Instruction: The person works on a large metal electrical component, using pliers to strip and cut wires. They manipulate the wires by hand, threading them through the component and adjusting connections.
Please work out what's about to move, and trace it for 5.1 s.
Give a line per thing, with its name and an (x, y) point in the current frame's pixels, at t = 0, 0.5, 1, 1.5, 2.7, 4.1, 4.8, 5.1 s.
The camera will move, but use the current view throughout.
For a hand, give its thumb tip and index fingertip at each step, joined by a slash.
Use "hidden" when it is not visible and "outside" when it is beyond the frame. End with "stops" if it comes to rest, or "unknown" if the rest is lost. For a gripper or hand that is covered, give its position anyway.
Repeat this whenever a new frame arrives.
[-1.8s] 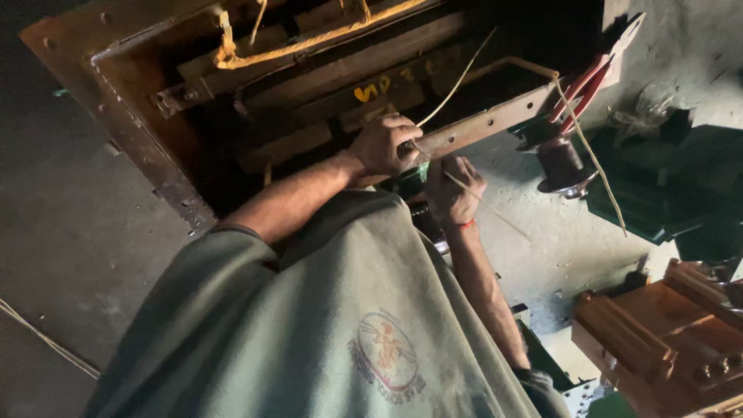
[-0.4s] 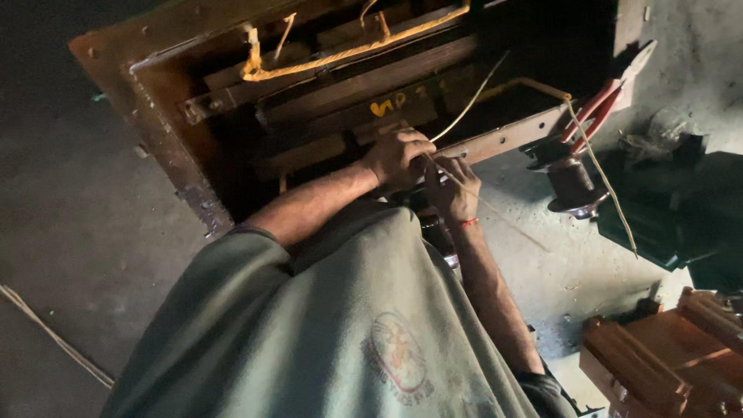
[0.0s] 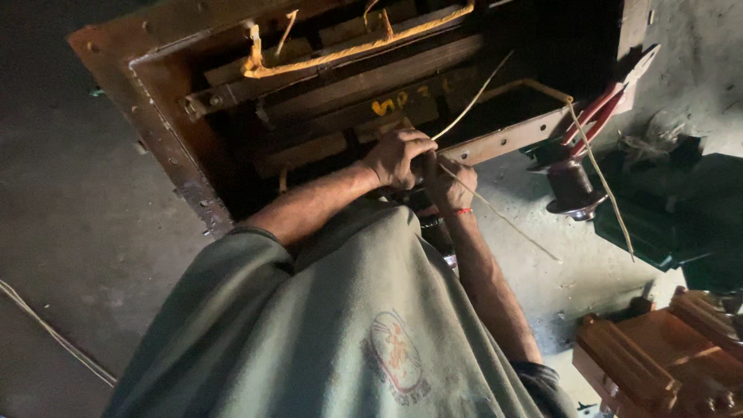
long cream insulating sleeve: (476, 100) (479, 100) (479, 102) (481, 98) (512, 114) (513, 104) (502, 106) (497, 130)
sleeved lead wire: (485, 203) (452, 176) (476, 201) (474, 197) (474, 209) (462, 205) (434, 206) (431, 204)
left hand: (422, 171)/(434, 146) (423, 170)/(435, 148) (427, 161)/(436, 148) (428, 160)/(434, 149) (435, 161)/(438, 155) (435, 167)/(436, 155) (428, 168)/(438, 161) (430, 177)/(429, 166)
right hand: (430, 151)/(435, 166) (431, 156)/(432, 165) (430, 154)/(435, 161) (468, 192)/(469, 187) (482, 210)/(504, 195) (488, 244)/(501, 229) (463, 264)/(483, 258) (464, 259)/(482, 261)

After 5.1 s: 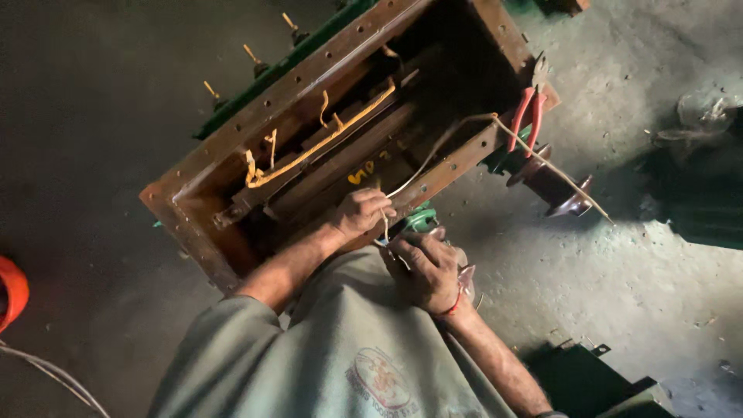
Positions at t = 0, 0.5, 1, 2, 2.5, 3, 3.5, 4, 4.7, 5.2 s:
red-handled pliers: (532, 104) (532, 104) (532, 104) (532, 104) (532, 104) (532, 104) (527, 98) (505, 324) outside outside
long cream insulating sleeve: (432, 157) (406, 120) (580, 338) outside outside (186, 354) (148, 330) (335, 320) (385, 369) (341, 413)
sleeved lead wire: (385, 226) (379, 210) stops
thin copper lead wire: (247, 296) (247, 296) (247, 296) (247, 296) (247, 296) (247, 296) (247, 296) (286, 314) (318, 330) (305, 360)
left hand: (395, 212)/(388, 202) (372, 205)/(379, 176) outside outside outside/(242, 405) (228, 364)/(234, 354) (239, 343)/(223, 316) (298, 311)/(308, 304) (343, 360)/(342, 358) (327, 384)/(326, 378)
right hand: (388, 249)/(394, 243) (424, 262)/(433, 239) (482, 399)/(471, 366) outside outside (475, 236)/(476, 228) (499, 121)/(515, 109) (477, 358)/(484, 334) outside outside

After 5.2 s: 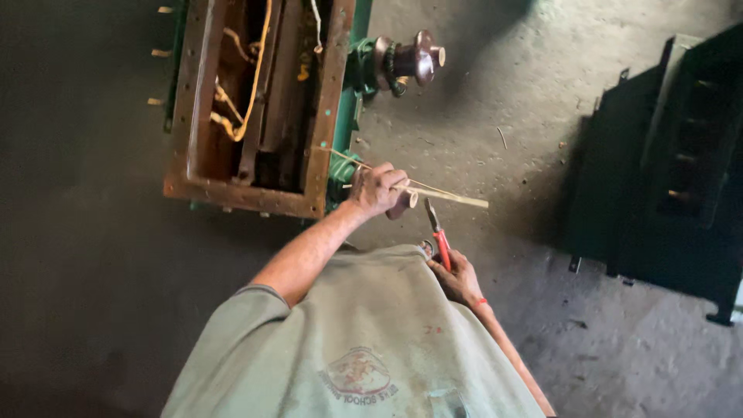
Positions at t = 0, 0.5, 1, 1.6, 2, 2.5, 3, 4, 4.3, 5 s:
red-handled pliers: (439, 236) (402, 229) (394, 213) (399, 214) (394, 219) (431, 159) (337, 44) (338, 56) stops
long cream insulating sleeve: (435, 194) (416, 201) (423, 202) (421, 202) (405, 186) (382, 183) (323, 129) (303, 68) (340, 84) (336, 87)
thin copper lead wire: (369, 167) (358, 165) (367, 172) (364, 172) (342, 160) (311, 136) (290, 135) (315, 136) (308, 141) (310, 140)
left hand: (405, 183)/(401, 182) (398, 185)/(396, 187) (398, 195)/(402, 193) (393, 193)/(401, 190) (377, 173)/(387, 171) (346, 151)/(353, 141) (304, 138)/(298, 127) (321, 123)/(325, 109) (322, 131)/(327, 134) (311, 133)/(318, 132)
right hand: (431, 264)/(437, 260) (387, 254)/(389, 252) (377, 238)/(381, 240) (382, 241)/(400, 230) (382, 240)/(397, 221) (420, 190)/(439, 161) (325, 83)/(345, 43) (329, 126)/(327, 103) (322, 124)/(319, 117) (320, 137)/(324, 115)

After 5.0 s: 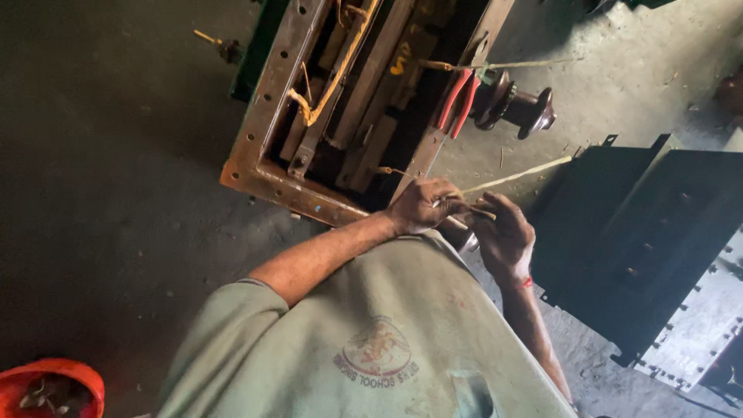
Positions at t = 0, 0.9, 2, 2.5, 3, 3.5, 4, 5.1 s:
long cream insulating sleeve: (511, 178) (585, 221) (651, 271) (618, 327) (582, 319) (565, 341) (546, 326) (628, 303)
thin copper lead wire: (412, 176) (426, 190) (426, 190) (434, 198) (419, 186) (418, 185) stops
left hand: (465, 211)/(460, 203) (497, 241)/(500, 229) (519, 267)/(512, 262) (486, 232)/(497, 208) (500, 239)/(514, 231) (502, 234)/(511, 229) (491, 231)/(504, 220) (484, 218)/(494, 212)
right hand: (474, 220)/(486, 201) (580, 249)/(581, 223) (705, 328)/(699, 281) (576, 268)/(567, 261) (520, 255)/(525, 235) (516, 240)/(519, 236) (502, 229)/(509, 225) (574, 249)/(564, 228)

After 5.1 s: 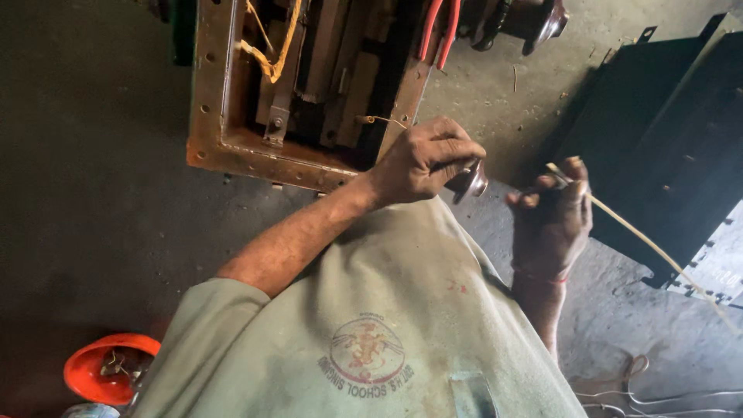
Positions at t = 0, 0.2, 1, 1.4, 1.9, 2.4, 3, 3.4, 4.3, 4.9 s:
long cream insulating sleeve: (650, 244) (604, 207) (588, 189) (594, 196) (594, 194) (594, 196) (599, 176) (581, 207) (566, 120) (569, 148)
thin copper lead wire: (401, 124) (398, 125) (384, 116) (382, 115) (385, 118) (383, 116) (381, 117) (378, 111) (363, 114) (362, 113)
left hand: (471, 165)/(481, 156) (471, 168)/(480, 162) (476, 166)/(480, 158) (475, 166)/(481, 156) (477, 168)/(481, 160) (475, 167)/(481, 158) (470, 158)/(486, 139) (462, 151)/(481, 92) (445, 137)/(451, 128) (444, 130)/(451, 119)
right hand: (585, 186)/(573, 160) (533, 187)/(520, 173) (494, 170)/(534, 149) (492, 168)/(530, 147) (496, 168)/(528, 150) (493, 167)/(534, 148) (485, 156)/(541, 130) (480, 148)/(530, 119) (445, 158)/(451, 129) (454, 147)/(470, 119)

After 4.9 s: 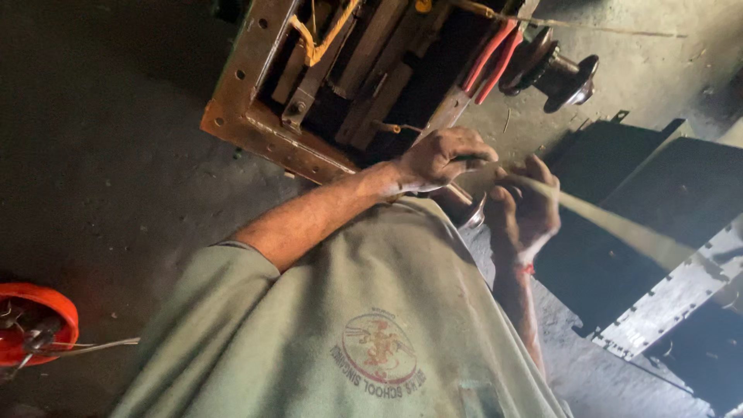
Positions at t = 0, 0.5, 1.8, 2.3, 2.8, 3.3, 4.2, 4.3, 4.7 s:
long cream insulating sleeve: (604, 221) (602, 211) (560, 202) (531, 214) (514, 200) (513, 187) (506, 219) (511, 214) (566, 124)
thin copper lead wire: (410, 129) (409, 132) (397, 126) (427, 141) (424, 137) (416, 131) (385, 129) stops
left hand: (483, 168)/(492, 159) (456, 159)/(466, 154) (444, 145)/(451, 127) (417, 134)/(420, 132) (414, 132)/(415, 127) (412, 131)/(412, 124) (429, 149)/(430, 142) stops
right hand: (502, 192)/(522, 170) (503, 172)/(512, 164) (498, 167)/(481, 154) (485, 189)/(516, 164) (456, 178)/(458, 154) (483, 175)/(485, 171) (433, 159)/(447, 124) (432, 159)/(440, 131) (442, 146)/(441, 139)

